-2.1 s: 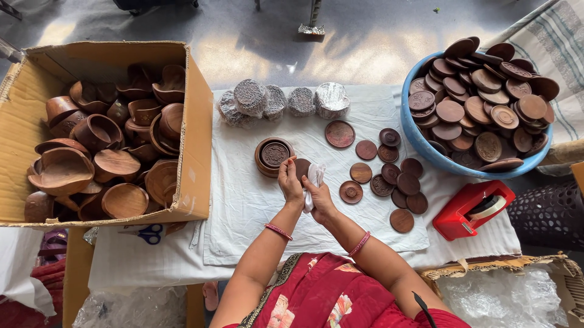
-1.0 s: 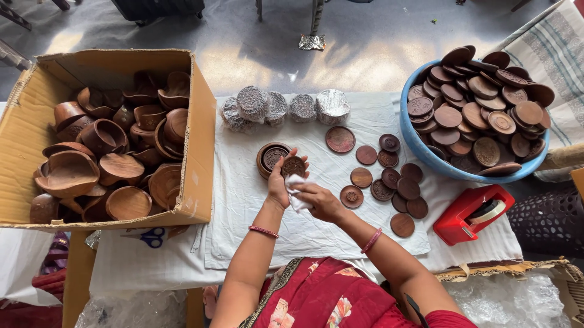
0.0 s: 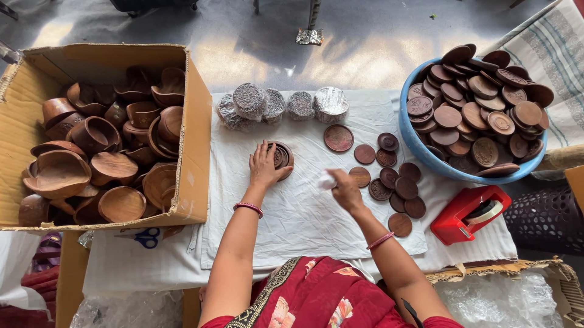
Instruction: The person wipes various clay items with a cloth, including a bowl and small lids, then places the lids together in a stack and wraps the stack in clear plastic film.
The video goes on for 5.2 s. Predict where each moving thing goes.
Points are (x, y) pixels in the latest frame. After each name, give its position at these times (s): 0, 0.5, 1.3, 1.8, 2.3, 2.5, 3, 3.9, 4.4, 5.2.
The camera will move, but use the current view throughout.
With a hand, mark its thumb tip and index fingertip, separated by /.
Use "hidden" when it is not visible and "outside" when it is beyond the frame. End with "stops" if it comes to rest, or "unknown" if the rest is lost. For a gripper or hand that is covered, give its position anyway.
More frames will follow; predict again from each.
carved brown round lid: (279, 158) (281, 167) hidden hidden hidden (298, 186) (298, 186) hidden hidden hidden
white wiping cloth: (328, 181) (362, 161) stops
round brown bowl with stacked lids: (276, 160) (281, 168) (298, 187) stops
clear plastic film sheet: hidden hidden (527, 252) (331, 211) (316, 191) (328, 161) (297, 182) (300, 177) (300, 181) (301, 182)
left hand: (291, 167)/(273, 143) (290, 187)/(279, 145) (337, 197)/(335, 167) (318, 200)/(318, 196) (283, 178)/(274, 174) (297, 152)/(299, 138) (258, 169)/(261, 166) (289, 152)/(296, 155) (277, 162)/(268, 156) (292, 162)/(294, 156)
right hand: (333, 185)/(325, 169) (425, 228)/(441, 210) (479, 241)/(483, 239) (367, 194)/(373, 169) (359, 182)/(361, 174) (337, 214)/(338, 217) (306, 230)/(304, 224) (308, 159)/(308, 146) (323, 155)/(324, 149) (309, 169)/(305, 173)

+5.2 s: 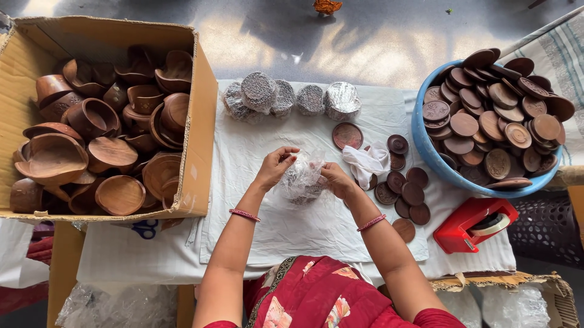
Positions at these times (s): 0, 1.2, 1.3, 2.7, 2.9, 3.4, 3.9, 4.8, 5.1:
round brown bowl with stacked lids: (302, 182) (302, 182) (301, 182) (305, 185) (305, 185) (306, 186) (312, 190) (308, 181) (308, 181)
clear plastic film sheet: (303, 179) (300, 179) (301, 179) (305, 180) (306, 180) (307, 184) (313, 190) (305, 181) (307, 179)
left hand: (295, 158)/(298, 152) (289, 167)/(284, 150) (302, 177)/(294, 151) (300, 211)/(299, 160) (300, 211)/(296, 160) (302, 208)/(296, 160) (312, 215)/(298, 161) (287, 168)/(279, 170) (308, 180)/(304, 176)
right hand: (312, 166)/(308, 170) (303, 188)/(309, 162) (296, 193)/(305, 149) (311, 211)/(307, 159) (313, 209)/(310, 158) (312, 212)/(315, 170) (332, 193)/(328, 184) (323, 168)/(325, 163) (338, 154)/(327, 156)

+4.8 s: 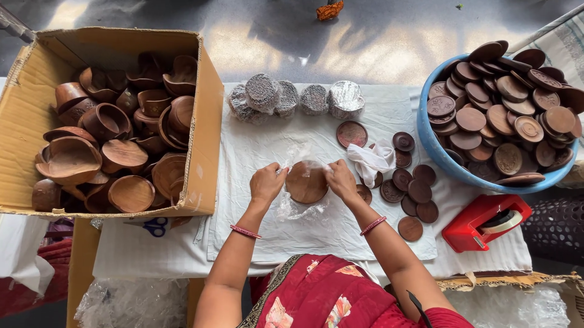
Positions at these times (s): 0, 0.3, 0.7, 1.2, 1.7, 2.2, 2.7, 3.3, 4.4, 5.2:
left hand: (287, 169)/(280, 171) (308, 181)/(304, 177) (316, 213)/(313, 181) (311, 207)/(309, 183) (312, 202)/(310, 189) (309, 205)/(312, 181) (310, 205)/(301, 183) (309, 207)/(305, 177) (312, 203)/(302, 175) (324, 200)/(307, 175)
right hand: (324, 169)/(327, 164) (338, 155)/(328, 157) (311, 168)/(317, 155) (314, 182)/(311, 174) (303, 150)/(296, 135) (301, 162)/(299, 160) (308, 184)/(302, 172) (318, 167)/(316, 161) (326, 174)/(327, 171) (326, 172)/(331, 158)

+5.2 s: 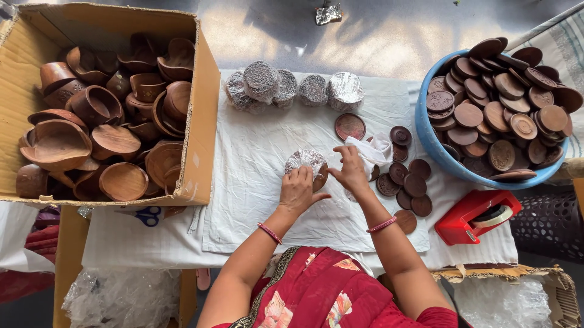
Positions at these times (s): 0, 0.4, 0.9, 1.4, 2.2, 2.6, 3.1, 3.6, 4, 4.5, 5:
left hand: (326, 193)/(309, 168) (305, 191)/(305, 170) (308, 180)/(305, 168) (297, 177)/(294, 165) (295, 168)/(298, 161) (296, 171)/(298, 167) (310, 172)/(298, 158) (306, 170)/(299, 158) (305, 169)/(299, 161) (297, 169)/(296, 163) (302, 160)/(291, 157)
right hand: (329, 165)/(334, 150) (320, 149)/(323, 145) (346, 160)/(348, 155) (298, 147)/(298, 151) (320, 185)/(309, 179) (304, 167)/(304, 152) (330, 143)/(321, 133) (308, 159)/(308, 157) (311, 156)/(312, 141) (311, 162)/(306, 152) (302, 166)/(309, 160)

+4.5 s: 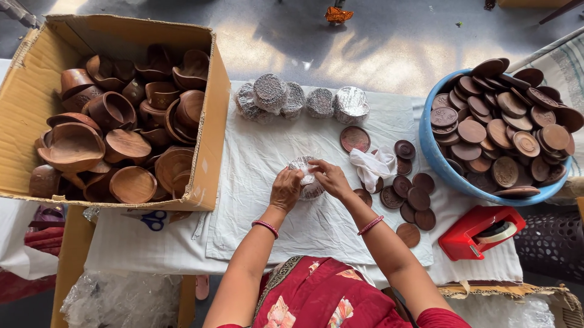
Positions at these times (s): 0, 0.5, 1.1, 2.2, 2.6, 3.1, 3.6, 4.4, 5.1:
round brown bowl with stacked lids: (306, 179) (306, 180) (307, 179) (306, 179) (308, 172) (301, 157) (300, 157) (302, 162) (301, 164)
clear plastic film sheet: (306, 177) (306, 179) (307, 178) (307, 179) (309, 171) (302, 157) (300, 157) (303, 161) (301, 163)
left hand: (301, 180)/(301, 174) (307, 170)/(296, 168) (307, 171)/(298, 153) (307, 167)/(306, 162) (304, 162)/(297, 160) (296, 161)/(270, 152) (296, 161)/(279, 144) (299, 182)/(300, 156) (300, 186)/(303, 168)
right hand: (316, 173)/(311, 163) (307, 177)/(314, 171) (308, 174)/(318, 148) (329, 192)/(326, 171) (488, 232)/(502, 243) (490, 238)/(484, 240) (486, 247)/(482, 249) (461, 246)/(459, 251) (320, 187)/(326, 189)

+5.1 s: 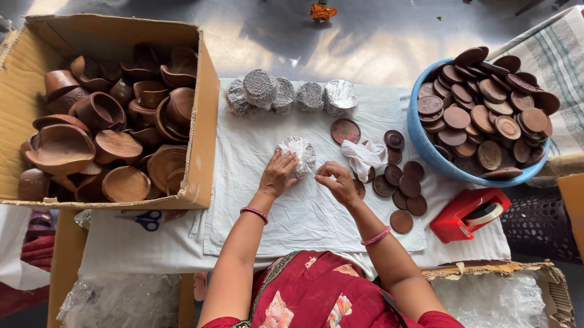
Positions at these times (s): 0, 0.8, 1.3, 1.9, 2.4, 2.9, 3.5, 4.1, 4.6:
left hand: (295, 180)/(297, 161) (298, 177)/(296, 160) (297, 177)/(295, 160) (297, 176)/(298, 159) (296, 178)/(298, 160) (300, 176)/(298, 159) (303, 177)/(298, 159) (285, 172)/(289, 167) (286, 169)/(275, 157)
right hand: (316, 179)/(321, 181) (299, 162)/(301, 170) (299, 163)/(301, 173) (302, 169)/(301, 173) (301, 174)/(302, 181) (303, 179)/(305, 177) (308, 182)/(310, 179) (299, 171)/(307, 153) (311, 151)/(307, 157)

